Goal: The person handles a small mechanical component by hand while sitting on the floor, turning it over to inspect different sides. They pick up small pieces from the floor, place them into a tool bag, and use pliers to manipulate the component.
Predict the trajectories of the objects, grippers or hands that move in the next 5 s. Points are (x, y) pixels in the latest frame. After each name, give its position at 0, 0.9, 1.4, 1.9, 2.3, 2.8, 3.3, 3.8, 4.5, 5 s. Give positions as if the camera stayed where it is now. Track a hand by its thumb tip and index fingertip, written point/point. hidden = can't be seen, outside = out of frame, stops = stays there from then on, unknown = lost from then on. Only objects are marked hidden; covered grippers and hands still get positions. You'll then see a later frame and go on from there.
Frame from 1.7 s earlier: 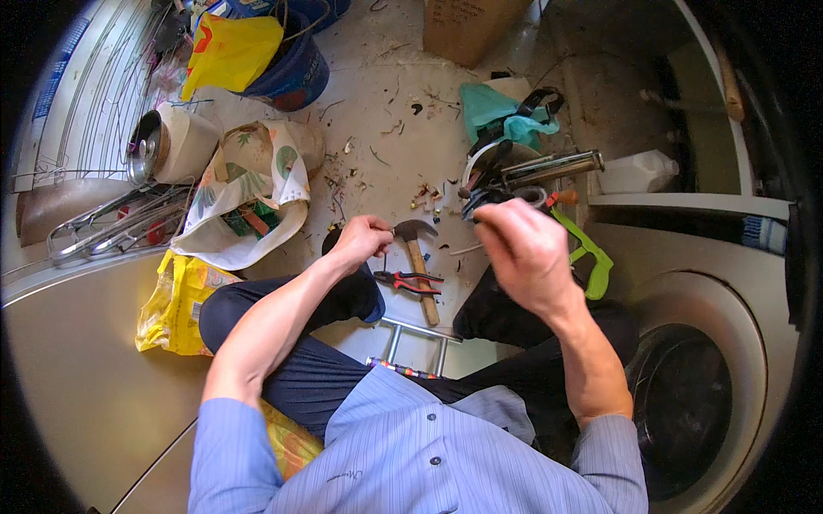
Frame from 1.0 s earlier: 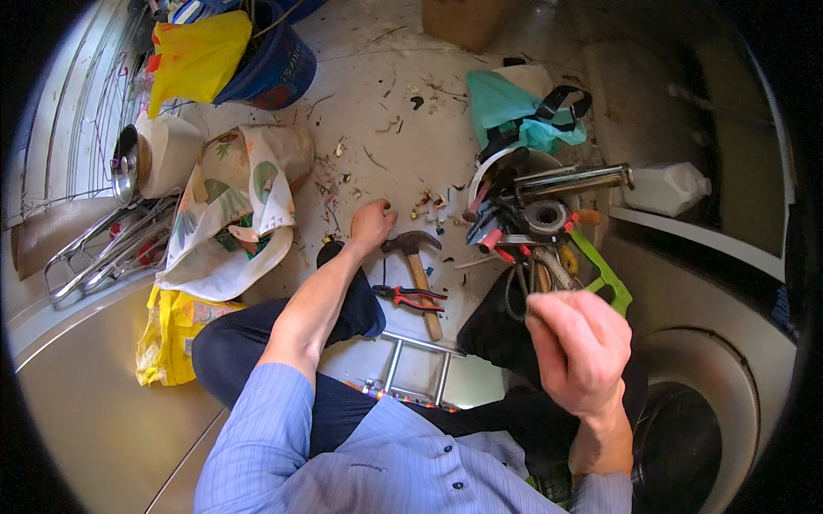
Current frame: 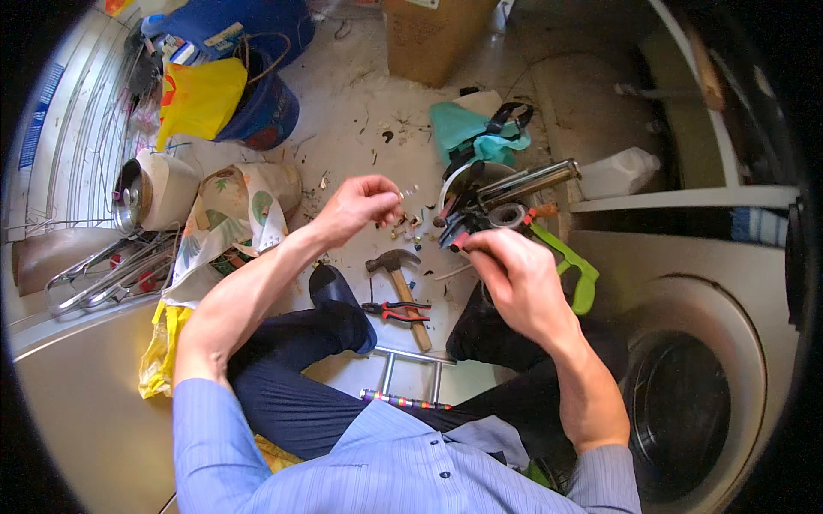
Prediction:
small flat copper contact strip: (406, 194) (473, 258) (496, 234) (491, 233) (498, 237) (496, 231) (498, 237) (509, 245) hidden hidden
left hand: (396, 198)/(399, 201) (469, 260)/(468, 258) (496, 235)/(495, 235) (490, 233)/(493, 231) (497, 236)/(496, 238) (496, 231)/(495, 233) (497, 238)/(496, 246) (489, 251)/(496, 252) (463, 250)/(462, 241) (414, 240)/(413, 234)
right hand: (475, 258)/(477, 244) (575, 196)/(560, 195) (589, 205)/(578, 199) (574, 216)/(569, 209) (582, 213)/(580, 207) (575, 215)/(574, 210) (574, 216)/(575, 212) (530, 243)/(524, 234) (534, 208)/(541, 206) (523, 222)/(531, 220)

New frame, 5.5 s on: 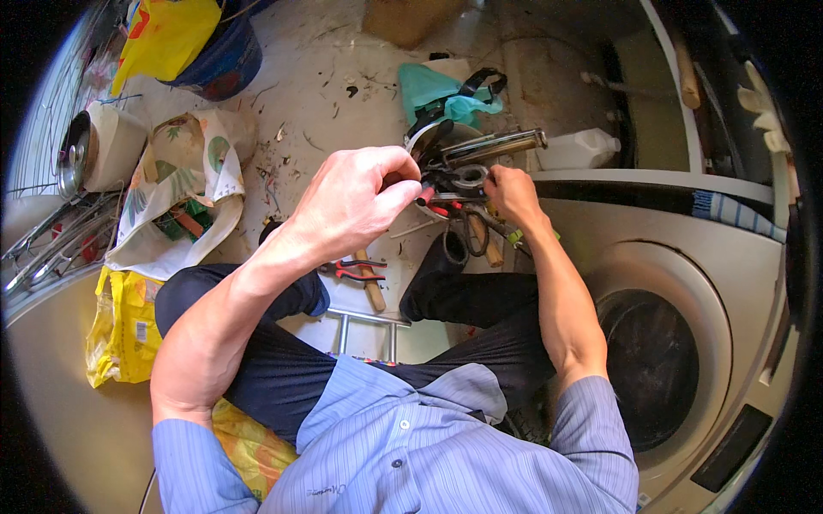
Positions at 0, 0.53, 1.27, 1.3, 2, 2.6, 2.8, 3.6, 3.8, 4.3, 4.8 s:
small flat copper contact strip: hidden (425, 196) (413, 203) (412, 205) (409, 224) (410, 227) (413, 228) (413, 242) (414, 224) (416, 215) (409, 204)
left hand: (412, 186)/(407, 180) (407, 203)/(418, 195) (388, 205)/(401, 216) (387, 206)/(400, 217) (392, 211)/(404, 216) (401, 224)/(407, 224) (402, 224)/(410, 227) (392, 238)/(413, 242) (389, 220)/(410, 224) (388, 208)/(406, 219) (380, 199)/(396, 222)
right hand: (486, 179)/(494, 180) (456, 180)/(453, 191) (448, 192)/(434, 204) (447, 194)/(433, 205) (436, 229)/(428, 221) (432, 239)/(425, 228) (431, 235)/(422, 228) (438, 237)/(421, 236) (438, 224)/(420, 224) (446, 204)/(421, 212) (436, 209)/(414, 203)

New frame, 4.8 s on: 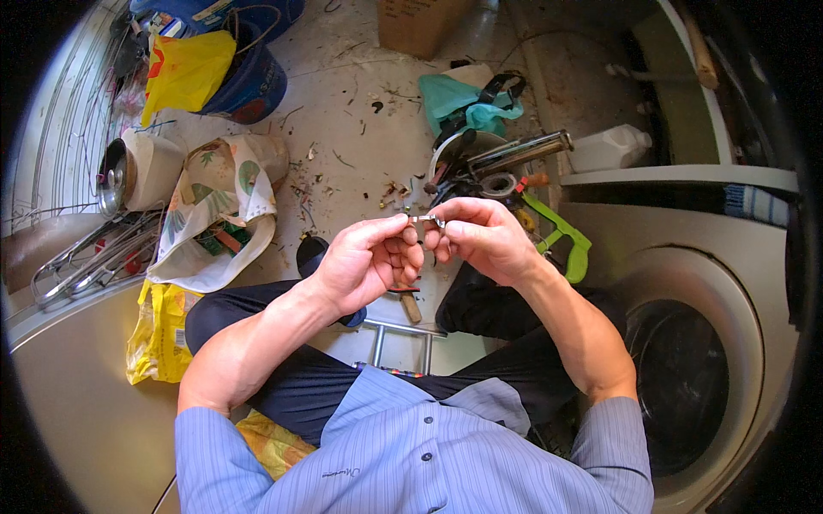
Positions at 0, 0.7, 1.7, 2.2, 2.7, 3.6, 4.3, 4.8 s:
small flat copper contact strip: (423, 220) (424, 227) hidden hidden hidden (407, 224) (427, 249) (417, 253)
left hand: (395, 216)/(411, 238) (392, 214)/(420, 241) (420, 256)/(422, 253) (421, 276)/(421, 269) (418, 296)/(411, 287) (397, 241)/(407, 233) (420, 268)/(426, 256) (395, 260)/(401, 250)
right hand: (448, 224)/(428, 219) (436, 233)/(434, 226) (514, 187)/(520, 184) (515, 199)/(522, 196) (513, 198)/(522, 194) (400, 262)/(401, 251) (439, 246)/(433, 247) (429, 258)/(417, 246)

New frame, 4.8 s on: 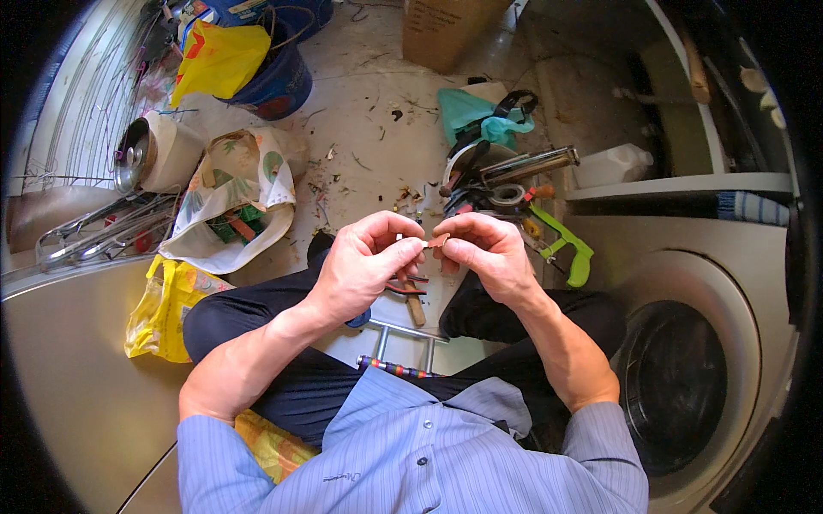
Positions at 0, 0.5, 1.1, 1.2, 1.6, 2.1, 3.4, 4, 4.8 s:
small flat copper contact strip: (436, 240) (426, 245) (423, 242) (424, 244) (426, 247) (423, 250) (435, 243) (354, 120) (271, 106)
left hand: (416, 245)/(422, 237) (421, 258)/(416, 233) (410, 250)/(412, 241) (411, 248)/(414, 242) (409, 241)/(426, 251) (413, 254)/(410, 244) (424, 259)/(427, 258) (347, 141)/(356, 144) (224, 116)/(246, 138)
right hand: (447, 246)/(436, 234) (445, 243)/(434, 241) (440, 247)/(436, 243) (441, 246)/(433, 248) (443, 245)/(431, 247) (437, 254)/(441, 248) (447, 247)/(435, 246) (425, 244)/(428, 237) (409, 210)/(407, 201)

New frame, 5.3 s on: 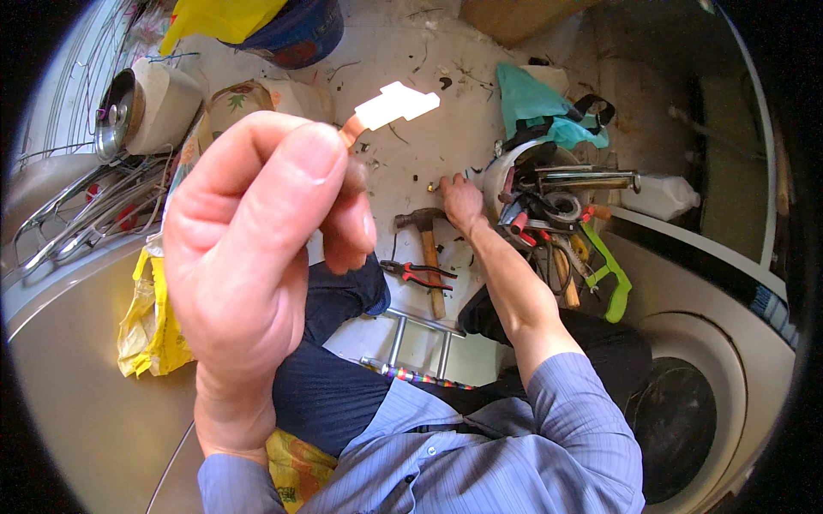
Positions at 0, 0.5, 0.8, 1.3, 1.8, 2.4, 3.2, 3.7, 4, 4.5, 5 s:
small flat copper contact strip: (390, 108) (419, 102) (402, 115) hidden hidden hidden hidden (512, 243) (515, 235) (508, 234) (507, 234)
bunch of small brass and copper switch parts: (436, 186) (441, 193) (421, 231) (538, 345) (577, 321) (554, 310) (547, 302) (545, 314) (545, 322) (534, 317) (532, 317)
left hand: (289, 120)/(338, 161) (347, 123)/(385, 146) (361, 122)/(392, 126) (489, 241)/(502, 241) (510, 272)/(527, 252) (507, 266)/(514, 257) (499, 258)/(507, 259) (520, 306)/(522, 278) (514, 299)/(515, 283) (503, 293)/(509, 280) (504, 292)/(507, 279)
right hand: (449, 190)/(447, 186) (440, 205)/(443, 195) (436, 232)/(428, 218) (547, 309)/(534, 278) (562, 283)/(547, 255) (534, 276)/(521, 273) (546, 268)/(535, 269) (531, 286)/(524, 281) (529, 292)/(524, 281) (523, 288)/(520, 276) (525, 289)/(528, 278)

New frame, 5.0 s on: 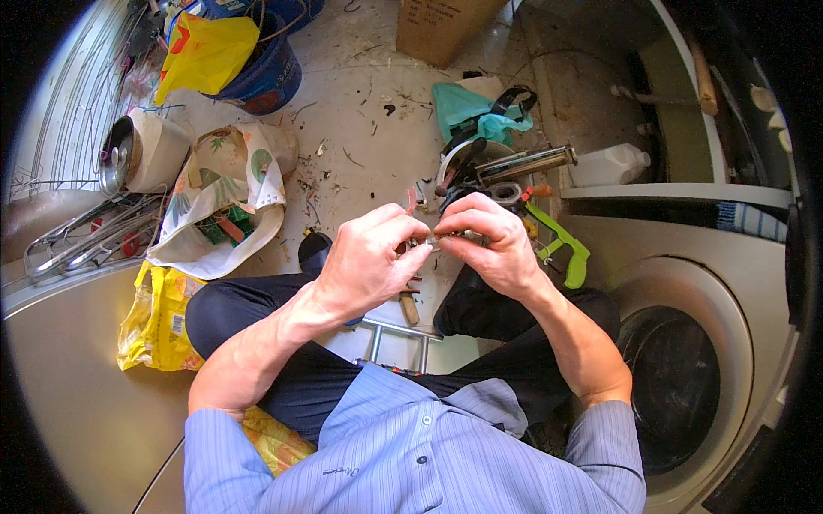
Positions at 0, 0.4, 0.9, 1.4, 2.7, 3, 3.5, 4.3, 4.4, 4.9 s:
bunch of small brass and copper switch parts: (423, 242) (428, 238) (435, 234) (438, 238) (437, 233) (439, 232) (427, 215) (427, 215) (427, 213) (435, 216)
left hand: (423, 248)/(422, 236) (420, 246)/(423, 231) (427, 236)/(430, 224) (427, 235)/(441, 238) (430, 217)/(440, 225) (421, 211)/(436, 222) (397, 193)/(416, 203) (396, 193)/(412, 202) (392, 191)/(409, 200) (414, 202)/(424, 203)
right hand: (446, 246)/(444, 234) (443, 250)/(443, 231) (449, 237)/(445, 229) (455, 234)/(453, 224) (455, 233)/(451, 228) (457, 220)/(440, 225) (458, 208)/(442, 205) (451, 222)/(445, 217) (451, 217)/(447, 213) (446, 232)/(447, 213)

